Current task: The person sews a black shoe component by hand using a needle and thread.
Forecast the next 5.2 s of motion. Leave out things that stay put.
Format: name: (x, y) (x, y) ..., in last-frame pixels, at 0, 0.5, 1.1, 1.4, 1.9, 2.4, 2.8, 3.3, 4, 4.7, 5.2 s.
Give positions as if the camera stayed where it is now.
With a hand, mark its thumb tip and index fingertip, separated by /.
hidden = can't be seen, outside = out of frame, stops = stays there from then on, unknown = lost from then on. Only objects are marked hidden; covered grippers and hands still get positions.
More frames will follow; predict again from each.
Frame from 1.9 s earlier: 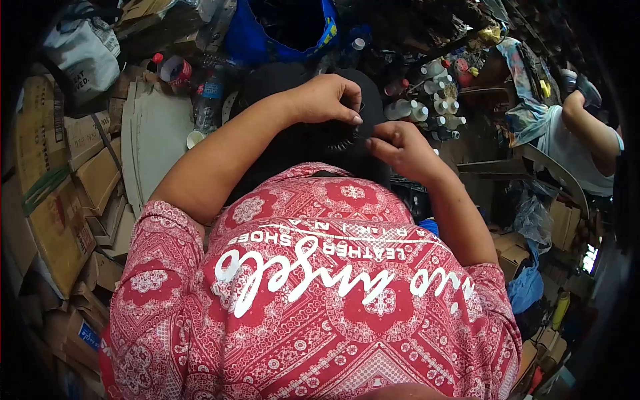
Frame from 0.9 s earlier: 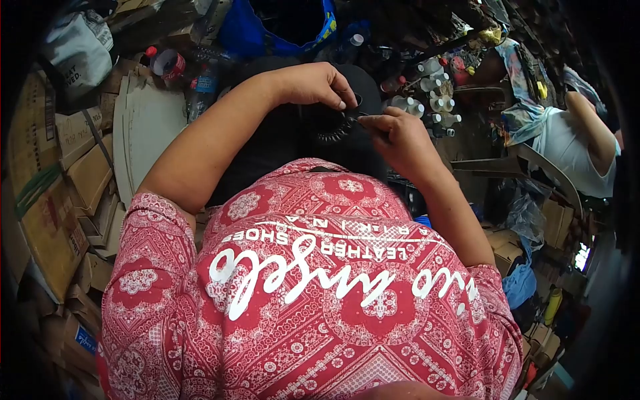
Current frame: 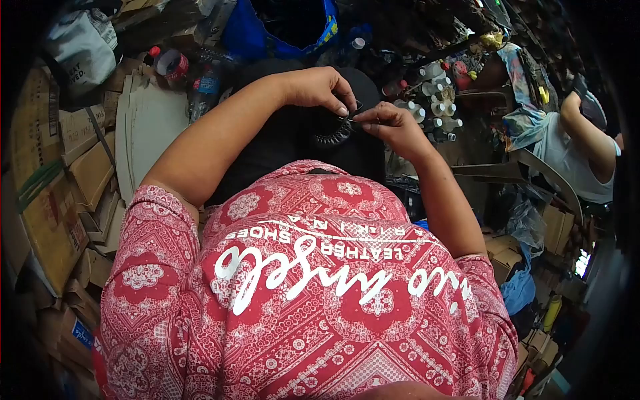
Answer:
black leather shoe component: (332, 124) (332, 122) (333, 124) (333, 123) (335, 124) (335, 123) (338, 130) (339, 122) (341, 123) (337, 130) (347, 118)
dark thread with sewing needles: (349, 119) (335, 118) (340, 117) (342, 117) (344, 118) (343, 116) (346, 122) (352, 118) (360, 120) (369, 141) (367, 124)
left hand: (345, 117)/(353, 111) (307, 119)/(323, 112) (320, 116)/(330, 111) (321, 114)/(330, 111) (322, 116)/(333, 112) (323, 120)/(332, 109) (341, 123)/(341, 117) (332, 117)/(331, 113) (336, 116)/(338, 115) (346, 121)/(334, 114) (352, 134)/(333, 118)
right hand: (364, 129)/(357, 119) (363, 135)/(355, 124) (370, 127)/(356, 118) (372, 124)/(357, 120) (371, 131)/(355, 120) (359, 129)/(350, 116) (355, 124)/(356, 121) (362, 123)/(364, 117) (376, 130)/(368, 129) (395, 171)/(392, 173) (376, 142)/(373, 145)

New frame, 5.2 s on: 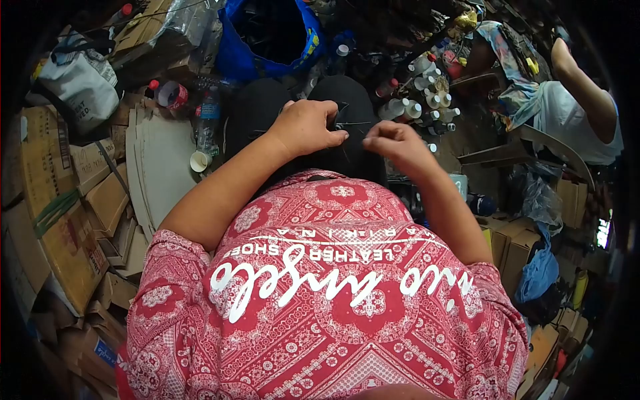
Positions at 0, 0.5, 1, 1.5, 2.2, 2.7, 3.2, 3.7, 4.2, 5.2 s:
black leather shoe component: (336, 122) (331, 132) (317, 126) (317, 126) (317, 126) (319, 130) (324, 132) (324, 132) (318, 126) (323, 130)
dark thread with sewing needles: (355, 124) (340, 118) (326, 120) (325, 124) (355, 114) (339, 121) (339, 124) (340, 120) (330, 115) (317, 113)
left hand: (343, 136)/(323, 125) (329, 120)/(325, 119) (235, 138)/(239, 136) (279, 142)/(276, 141) (298, 121)/(307, 99) (330, 119)/(330, 114) (330, 127)/(341, 119) (331, 118)/(338, 107) (262, 96)/(264, 93) (302, 159)/(306, 135)
right hand: (366, 140)/(364, 143) (359, 124)/(356, 119) (404, 118)/(403, 114) (353, 128)/(349, 125) (378, 119)/(370, 109) (351, 125)/(345, 120) (358, 130)/(350, 126) (349, 127)/(344, 123) (385, 82)/(380, 97) (323, 97)/(336, 79)

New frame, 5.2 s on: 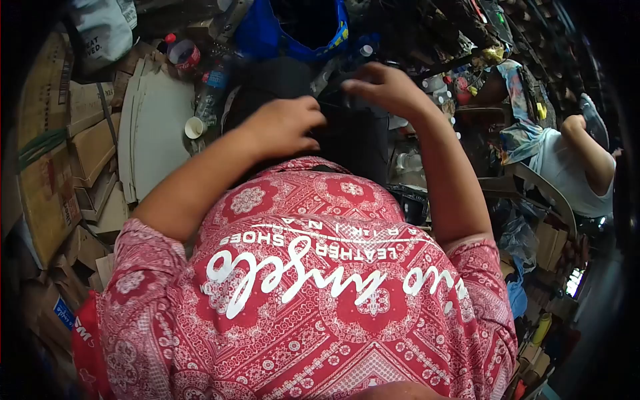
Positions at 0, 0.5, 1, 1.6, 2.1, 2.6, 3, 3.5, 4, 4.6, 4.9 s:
dark thread with sewing needles: (335, 102) (348, 99) (362, 123) (361, 118) (358, 117) (361, 121) (359, 115) (342, 111) (352, 116) stops
left hand: (310, 143)/(321, 121) (324, 151)/(330, 138) (360, 117)/(358, 110) (351, 109)/(359, 108) (351, 110)/(359, 109) (349, 116)/(361, 114) (346, 112)/(359, 108) (317, 107)/(328, 103) (333, 114)/(343, 110) (337, 114)/(350, 109) (335, 114)/(342, 105)
right hand: (347, 88)/(361, 75) (355, 119)/(367, 126) (365, 136)/(374, 138) (377, 129)/(372, 123) (374, 129)/(369, 122) (378, 130)/(368, 123) (366, 125)/(362, 116) (372, 135)/(363, 124) (377, 125)/(365, 118) (373, 129)/(362, 119) (366, 125)/(360, 112)

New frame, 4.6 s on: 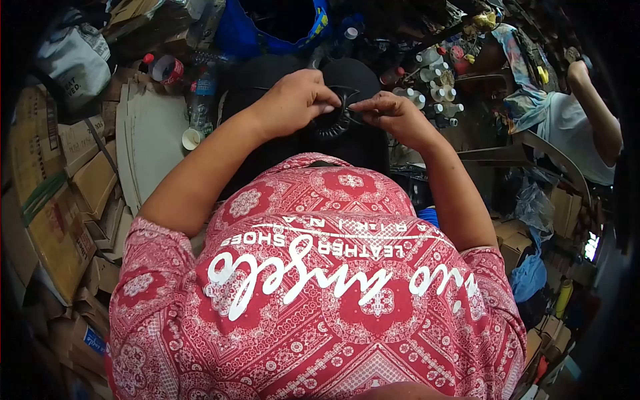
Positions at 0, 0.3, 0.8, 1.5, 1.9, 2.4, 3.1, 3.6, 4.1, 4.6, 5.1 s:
black leather shoe component: (335, 116) (334, 114) (331, 108) (336, 113) (329, 115) (324, 109) (324, 109) (327, 110) (329, 113) stops
dark thread with sewing needles: (345, 107) (342, 104) (344, 102) (367, 100) (343, 96) (333, 92) (327, 101) (351, 97) (346, 104) (350, 107) (350, 96)
left hand: (326, 109)/(339, 101) (325, 108)/(331, 98) (315, 102)/(313, 98) (331, 106)/(333, 103) (320, 108)/(323, 102) (235, 76)/(238, 79) (121, 137)/(116, 133) (333, 99)/(336, 90) (339, 103)/(341, 99) (340, 111)/(350, 106) (332, 91)/(334, 72)
right hand: (367, 118)/(354, 109) (359, 115)/(351, 101) (364, 106)/(367, 105) (398, 91)/(397, 87) (367, 108)/(359, 105) (401, 67)/(393, 67) (483, 156)/(483, 153) (367, 100)/(360, 90) (358, 111)/(354, 104) (371, 117)/(358, 111) (366, 98)/(359, 102)

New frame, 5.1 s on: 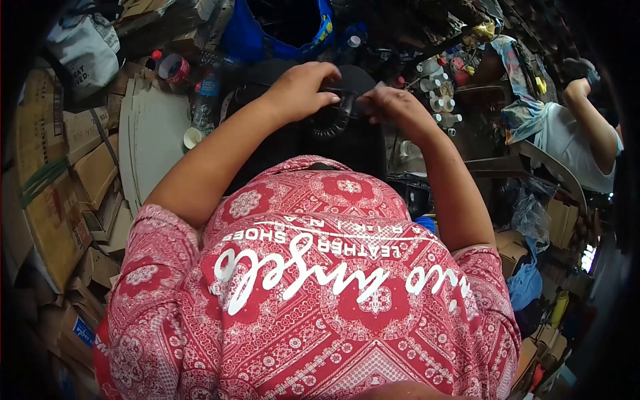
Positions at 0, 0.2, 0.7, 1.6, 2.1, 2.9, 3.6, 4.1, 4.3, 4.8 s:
black leather shoe component: (333, 115) (327, 113) (327, 113) (338, 129) (327, 124) (330, 122) stops
dark thread with sewing needles: (350, 100) (332, 109) (337, 105) (336, 105) (346, 109) (352, 117) (355, 112) (350, 115) (344, 107) (342, 113)
left hand: (333, 94)/(336, 76) (298, 117)/(294, 106) (287, 44)/(275, 72) (321, 146)/(322, 133) (340, 105)/(342, 97) (339, 109)/(351, 105) (343, 112)/(353, 108) (339, 109)/(351, 106) (307, 89)/(336, 81) (319, 112)/(330, 106)
right hand: (366, 103)/(359, 106) (355, 116)/(362, 113) (414, 82)/(411, 111) (344, 115)/(356, 117) (348, 112)/(363, 111) (371, 125)/(364, 118) (371, 121)/(363, 115) (356, 123)/(353, 115) (362, 126)/(356, 114) (368, 128)/(357, 118)

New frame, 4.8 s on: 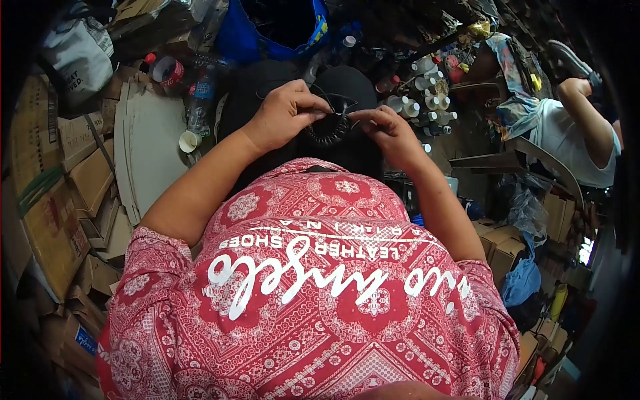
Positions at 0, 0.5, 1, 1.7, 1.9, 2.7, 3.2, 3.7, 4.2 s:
dark thread with sewing needles: (339, 114) (342, 115) (343, 115) (343, 115) (343, 112) (350, 101) (345, 112) (340, 116) (327, 111)
left hand: (316, 114)/(327, 107) (318, 113)/(330, 109) (326, 115)/(338, 110) (335, 118)/(333, 113) (317, 115)/(314, 110) (329, 114)/(331, 110) (243, 115)/(250, 114) (333, 142)/(329, 154) (113, 130)/(109, 129)
right hand: (365, 129)/(354, 119) (369, 121)/(354, 116) (364, 127)/(353, 118) (349, 119)/(352, 117) (364, 116)/(368, 114) (367, 112)/(368, 107) (399, 122)/(400, 120) (350, 96)/(351, 114) (471, 165)/(474, 164)

